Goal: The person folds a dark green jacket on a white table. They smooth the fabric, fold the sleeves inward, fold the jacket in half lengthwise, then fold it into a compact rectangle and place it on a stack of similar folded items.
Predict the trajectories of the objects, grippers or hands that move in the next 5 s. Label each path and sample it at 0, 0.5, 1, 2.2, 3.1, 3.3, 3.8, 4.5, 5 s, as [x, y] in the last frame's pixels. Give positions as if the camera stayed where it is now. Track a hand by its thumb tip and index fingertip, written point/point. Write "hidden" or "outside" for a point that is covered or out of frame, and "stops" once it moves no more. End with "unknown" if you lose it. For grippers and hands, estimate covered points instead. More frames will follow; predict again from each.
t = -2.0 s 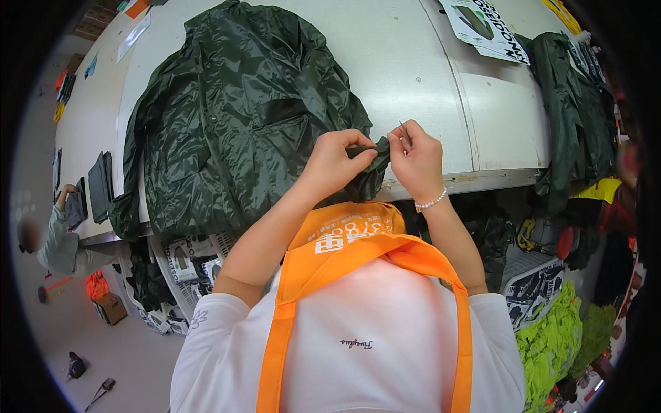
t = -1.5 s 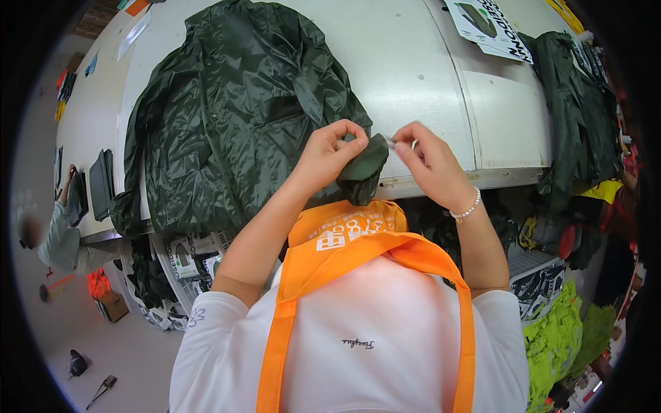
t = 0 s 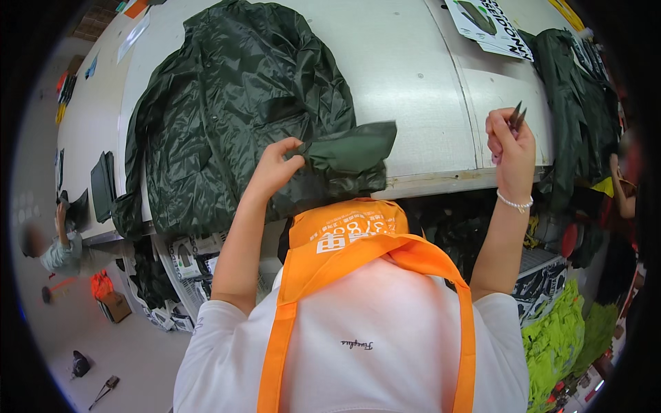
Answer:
dark green jacket: [238, 122] [240, 124] [235, 124] [236, 122] [261, 115] [247, 115] [242, 114] [236, 120] [234, 120]
pink thread snips: [514, 123] [461, 99] [436, 52] [362, 129] [356, 157] [354, 164] [391, 162] [445, 160] [429, 174]
left hand: [304, 157]/[304, 149] [413, 138]/[388, 109] [370, 141]/[370, 138] [323, 126]/[328, 125] [355, 128]/[346, 112] [301, 78]/[304, 79] [294, 104]/[285, 110] [379, 148]/[372, 135] [364, 154]/[357, 153]
right hand: [493, 115]/[490, 120] [421, 104]/[418, 107] [395, 58]/[392, 62] [347, 149]/[355, 131] [375, 85]/[393, 97] [343, 171]/[352, 161] [433, 117]/[448, 116] [423, 145]/[431, 138] [399, 169]/[414, 154]

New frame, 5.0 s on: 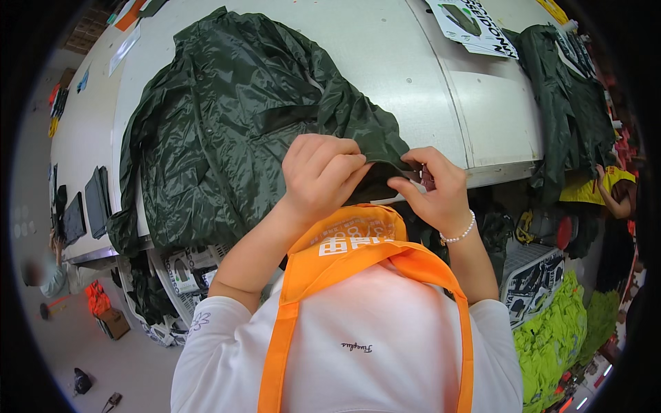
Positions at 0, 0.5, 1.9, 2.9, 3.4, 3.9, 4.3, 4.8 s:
dark green jacket: [236, 132] [234, 135] [236, 138] [237, 135] [240, 134] [222, 137] [239, 126] [230, 117]
pink thread snips: [426, 178] [433, 163] [424, 171] [417, 156] [422, 172] hidden hidden hidden
left hand: [363, 161]/[357, 161] [368, 165]/[353, 165] [376, 156]/[372, 157] [381, 137]/[385, 142] [369, 162]/[366, 163] [219, 228]/[198, 209] [239, 174]/[216, 153] [226, 142]/[212, 119]
right hand: [397, 174]/[411, 159] [404, 176]/[416, 150] [401, 166]/[406, 162] [404, 158]/[413, 147] [415, 166]/[418, 161] [412, 184]/[407, 172] [341, 174]/[336, 148] [304, 121]/[299, 100]

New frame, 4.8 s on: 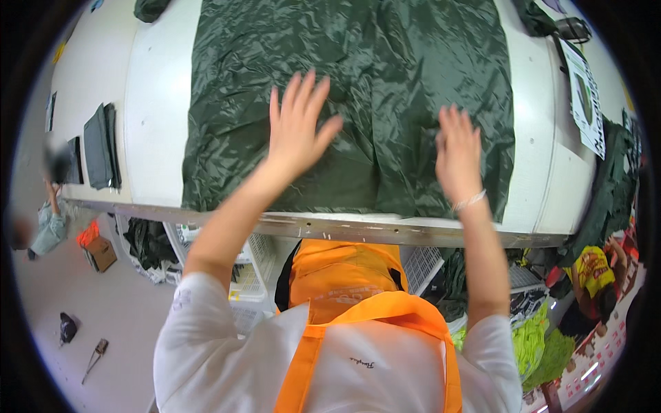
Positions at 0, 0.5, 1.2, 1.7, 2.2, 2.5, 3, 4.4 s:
dark green jacket: [351, 88] [359, 112] [372, 103] [377, 83] [365, 91] [368, 92] [362, 118] [361, 128]
pink thread snips: hidden [397, 215] [472, 190] [476, 184] [473, 180] [469, 180] [449, 193] [389, 215]
left hand: [337, 121]/[327, 82] [335, 166]/[328, 132] [419, 151]/[418, 146] [440, 155]/[441, 152] [439, 151]/[440, 149] [443, 159]/[444, 156] [393, 157]/[395, 131] [359, 200]/[361, 210]
right hand: [441, 137]/[444, 110] [399, 207]/[396, 191] [457, 181]/[470, 168] [468, 180]/[481, 170] [464, 178]/[476, 169] [461, 175]/[472, 168] [427, 177]/[440, 175] [388, 206]/[397, 197]

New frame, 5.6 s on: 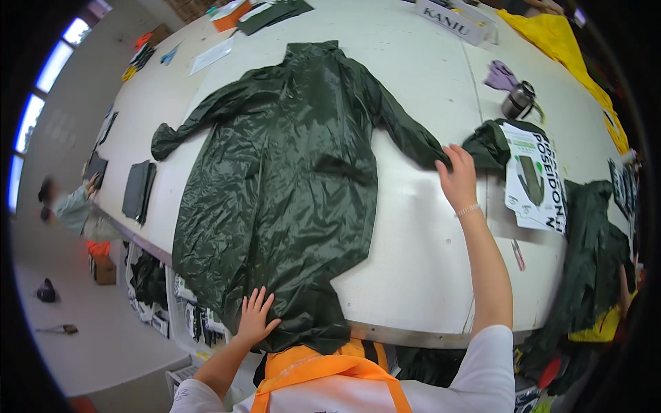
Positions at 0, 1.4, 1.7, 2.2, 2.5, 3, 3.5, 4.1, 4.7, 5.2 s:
dark green jacket: [289, 186] [296, 402] outside [201, 260] [222, 234] [220, 216] [231, 193] [249, 185] [225, 196] [216, 212]
left hand: [280, 321]/[272, 296] outside [153, 365]/[148, 368] [165, 298]/[169, 292] [183, 256]/[161, 246] [142, 189]/[134, 187] [206, 132]/[211, 136] [206, 129]/[207, 110] [192, 187]/[184, 167] [177, 217]/[164, 204]
right hand: [440, 163]/[446, 147] [377, 381]/[387, 372] outside [177, 131]/[181, 104] [281, 193]/[283, 168] [300, 145]/[303, 136] [294, 125]/[303, 126] [376, 132]/[386, 134] [321, 192]/[328, 169] [292, 212]/[298, 190]

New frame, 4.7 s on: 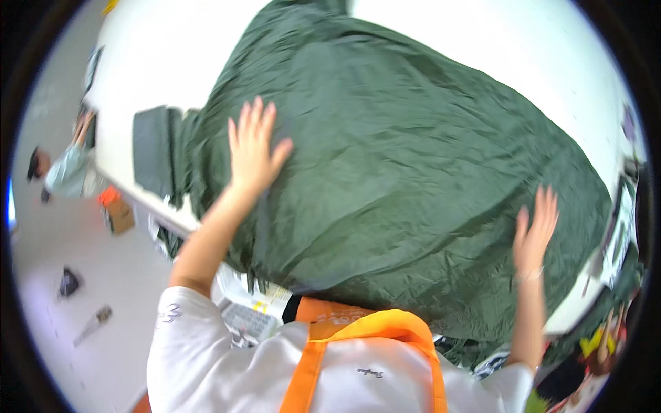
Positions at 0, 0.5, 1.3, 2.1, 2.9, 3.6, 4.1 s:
dark green jacket: [387, 176] [356, 183] [378, 206] [482, 223] [428, 232] [402, 221] [406, 278]
left hand: [286, 139]/[268, 103] [253, 185]/[223, 167] [219, 248]/[207, 240] [264, 257]/[271, 233] [288, 277]/[264, 263] [229, 249]/[237, 248] [143, 236]/[161, 226]
right hand: [528, 206]/[544, 184] [476, 207]/[497, 186] [399, 248]/[407, 226] [569, 295]/[567, 295] [554, 307]/[560, 304] [484, 331]/[491, 324] [561, 325]/[562, 321]

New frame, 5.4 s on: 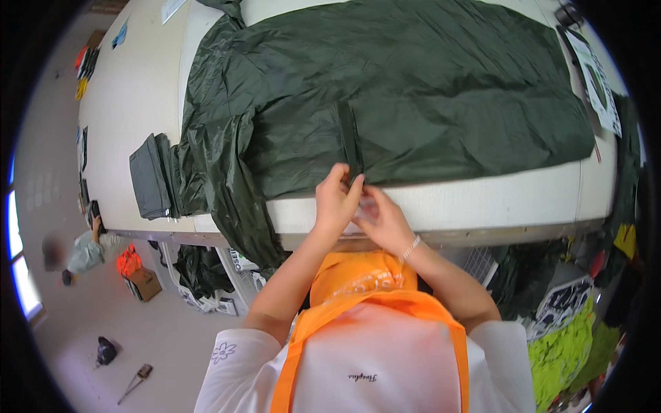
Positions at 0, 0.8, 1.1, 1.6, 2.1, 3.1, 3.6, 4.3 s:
dark green jacket: [372, 103] [320, 112] [283, 139] [299, 130] [322, 116] [391, 110] [390, 114] [432, 104]
left hand: [359, 181]/[352, 177] [311, 187]/[306, 154] [208, 201]/[191, 193] [211, 206]/[204, 200] [200, 205]/[198, 194] [291, 138]/[274, 110] [290, 141]/[273, 112] [285, 142]/[270, 114]
right hand: [358, 215]/[363, 194] [371, 174]/[379, 150] [323, 210]/[327, 200] [282, 265]/[295, 264] [456, 115]/[471, 89] [502, 93]/[502, 118] [472, 78]/[474, 73] [574, 128]/[587, 127]

